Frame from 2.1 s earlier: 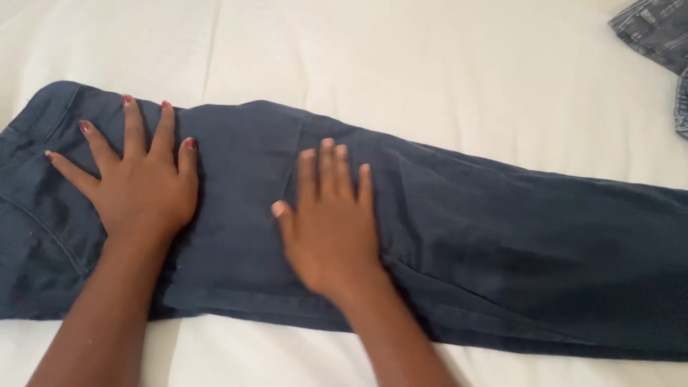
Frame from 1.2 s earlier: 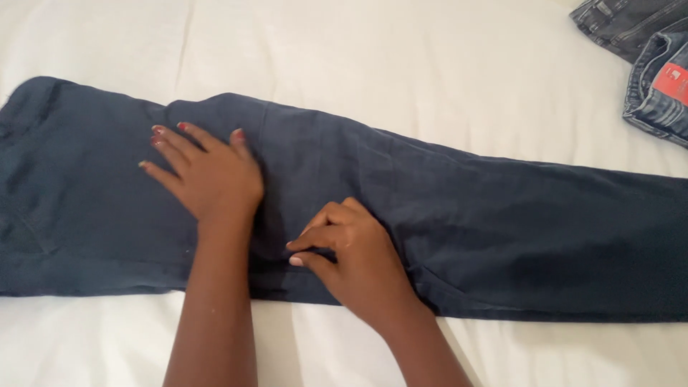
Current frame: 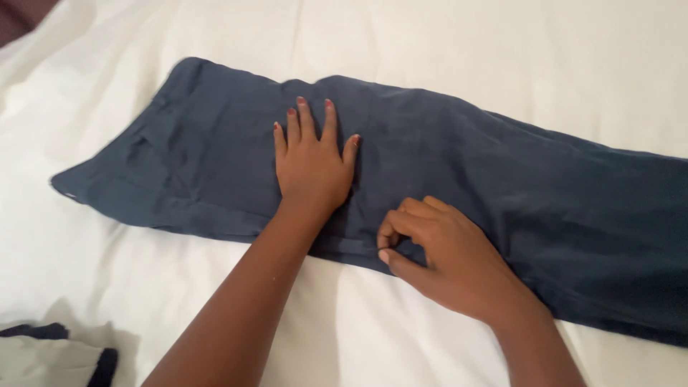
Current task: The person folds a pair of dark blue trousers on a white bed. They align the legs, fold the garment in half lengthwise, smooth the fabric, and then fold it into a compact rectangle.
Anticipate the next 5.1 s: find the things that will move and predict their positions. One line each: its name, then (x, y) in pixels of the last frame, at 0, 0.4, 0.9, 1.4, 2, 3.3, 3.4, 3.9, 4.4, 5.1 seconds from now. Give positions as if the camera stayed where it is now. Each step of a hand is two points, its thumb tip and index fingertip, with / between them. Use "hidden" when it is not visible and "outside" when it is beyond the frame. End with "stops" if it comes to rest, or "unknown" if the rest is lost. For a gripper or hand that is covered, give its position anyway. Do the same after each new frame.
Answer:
left hand: (354, 138)/(326, 102) (282, 143)/(247, 112) (236, 141)/(184, 115) (205, 127)/(172, 108) (172, 127)/(143, 119) (179, 139)/(146, 117) (224, 128)/(208, 93) (324, 154)/(310, 111) (370, 138)/(386, 111) (381, 117)/(369, 97)
right hand: (386, 261)/(390, 251) (372, 278)/(377, 261) (369, 268)/(375, 258) (366, 277)/(368, 263) (362, 275)/(364, 261) (361, 236)/(343, 201) (361, 229)/(352, 185) (402, 200)/(423, 160) (388, 216)/(386, 173) (387, 217)/(390, 176)

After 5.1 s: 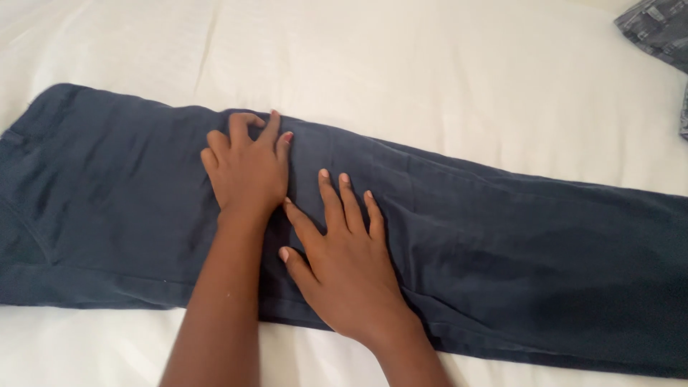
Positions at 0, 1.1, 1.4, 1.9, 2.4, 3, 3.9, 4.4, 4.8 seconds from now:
dark blue trousers: (392, 241) (392, 241) (398, 234) (392, 241) (402, 233) (405, 231) (400, 233) (402, 234) (403, 239)
left hand: (287, 136)/(275, 116) (305, 167)/(278, 134) (310, 214)/(288, 177) (294, 301)/(291, 266) (321, 314)/(317, 293) (327, 314)/(337, 305) (374, 328)/(378, 307) (378, 340)/(383, 316) (377, 348)/(382, 324)
right hand: (286, 247)/(291, 201) (321, 344)/(320, 305) (326, 336)/(332, 313) (318, 331)/(321, 317) (361, 329)/(360, 315) (373, 327)/(376, 314) (407, 324)/(401, 308) (441, 334)/(408, 315) (420, 352)/(413, 328)

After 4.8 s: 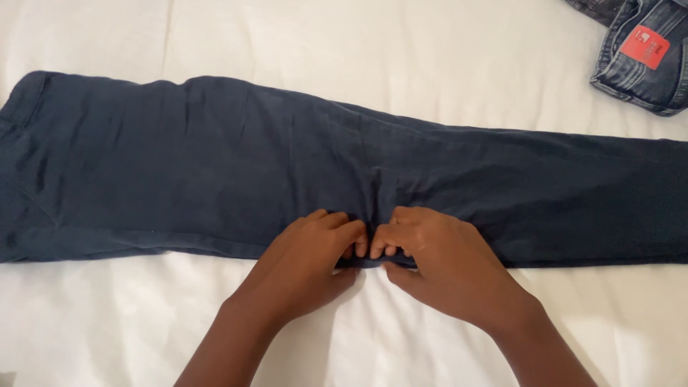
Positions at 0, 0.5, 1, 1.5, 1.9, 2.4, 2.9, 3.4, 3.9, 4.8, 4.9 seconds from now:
dark blue trousers: (371, 187) (373, 191) (373, 191) (375, 188) (378, 191) (376, 200) stops
left hand: (352, 275)/(355, 255) (354, 275)/(349, 263) (363, 275)/(368, 258) (368, 274)/(376, 256) (365, 274)/(376, 261) (341, 271)/(356, 257) (355, 264)/(361, 256) (387, 256)/(367, 179) (376, 236)/(360, 183) (309, 219)/(297, 177) (302, 218)/(288, 176)
right hand: (387, 273)/(380, 255) (376, 277)/(378, 260) (391, 255)/(389, 248) (403, 276)/(396, 254) (418, 283)/(408, 273) (405, 239)/(406, 216) (396, 280)/(392, 218) (410, 209)/(402, 188) (402, 169)/(412, 140) (373, 206)/(398, 160) (405, 197)/(428, 154)

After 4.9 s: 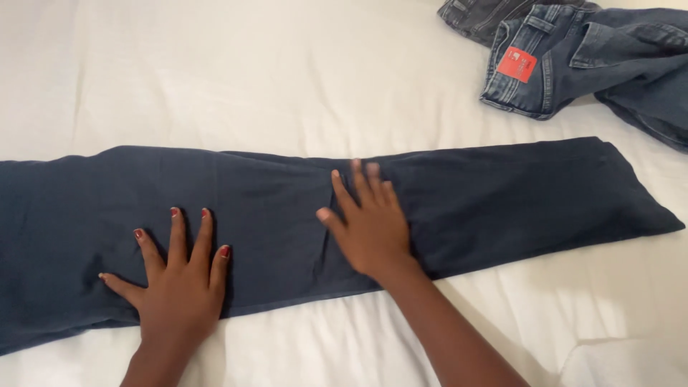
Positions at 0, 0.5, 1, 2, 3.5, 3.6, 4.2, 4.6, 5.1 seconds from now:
dark blue trousers: (290, 230) (290, 230) (289, 232) (306, 229) (280, 232) stops
left hand: (224, 253)/(206, 215) (327, 231)/(321, 194) (319, 229)/(314, 198) (387, 292)/(374, 272) (330, 244)/(319, 201) (369, 231)/(363, 191) (395, 225)/(356, 179) (455, 210)/(439, 173) (472, 212)/(444, 177)
right hand: (316, 217)/(335, 174) (330, 208)/(344, 173) (349, 179)/(353, 174) (404, 281)/(393, 268) (388, 230)/(394, 188) (375, 251)/(374, 203) (456, 217)/(468, 172) (456, 212)/(461, 170) (479, 186)/(484, 158)

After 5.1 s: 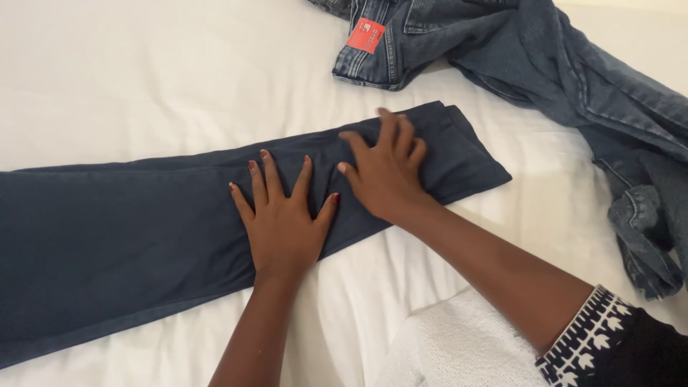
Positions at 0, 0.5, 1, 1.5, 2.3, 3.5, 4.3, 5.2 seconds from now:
dark blue trousers: (107, 249) (107, 249) (107, 249) (107, 249) (222, 226) (263, 205) (255, 208) (272, 203)
left hand: (335, 194)/(306, 160) (329, 194)/(305, 159) (310, 189)/(300, 158) (324, 193)/(298, 161) (374, 160)/(343, 127) (368, 178)/(359, 147) (324, 140)/(323, 135) (313, 165)/(278, 138)
right hand: (344, 166)/(346, 135) (351, 163)/(358, 127) (375, 151)/(392, 118) (390, 150)/(400, 119) (433, 124)/(451, 102) (437, 159)/(427, 138) (383, 250)/(353, 212) (422, 148)/(441, 113)

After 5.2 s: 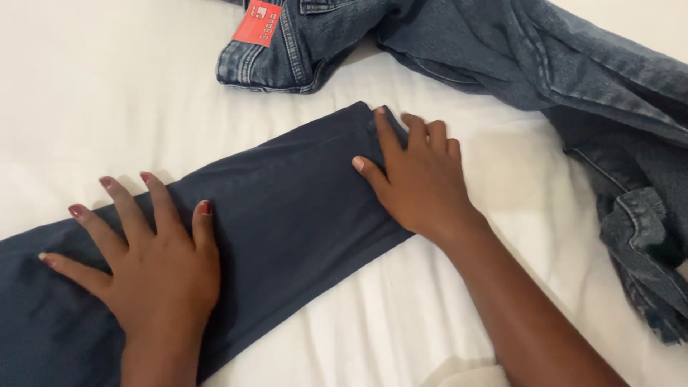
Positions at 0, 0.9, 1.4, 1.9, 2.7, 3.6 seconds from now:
dark blue trousers: (107, 301) (97, 291) (98, 297) (119, 295) (114, 295) (117, 291)
left hand: (202, 210)/(144, 180) (310, 256)/(311, 237) (109, 261)/(141, 249) (148, 203)/(171, 201) (163, 205)/(187, 216) (169, 190)/(160, 196)
right hand: (355, 163)/(377, 112) (222, 269)/(201, 194) (260, 210)/(246, 178) (282, 298)/(206, 242) (333, 262)/(237, 272) (236, 356)/(202, 340)

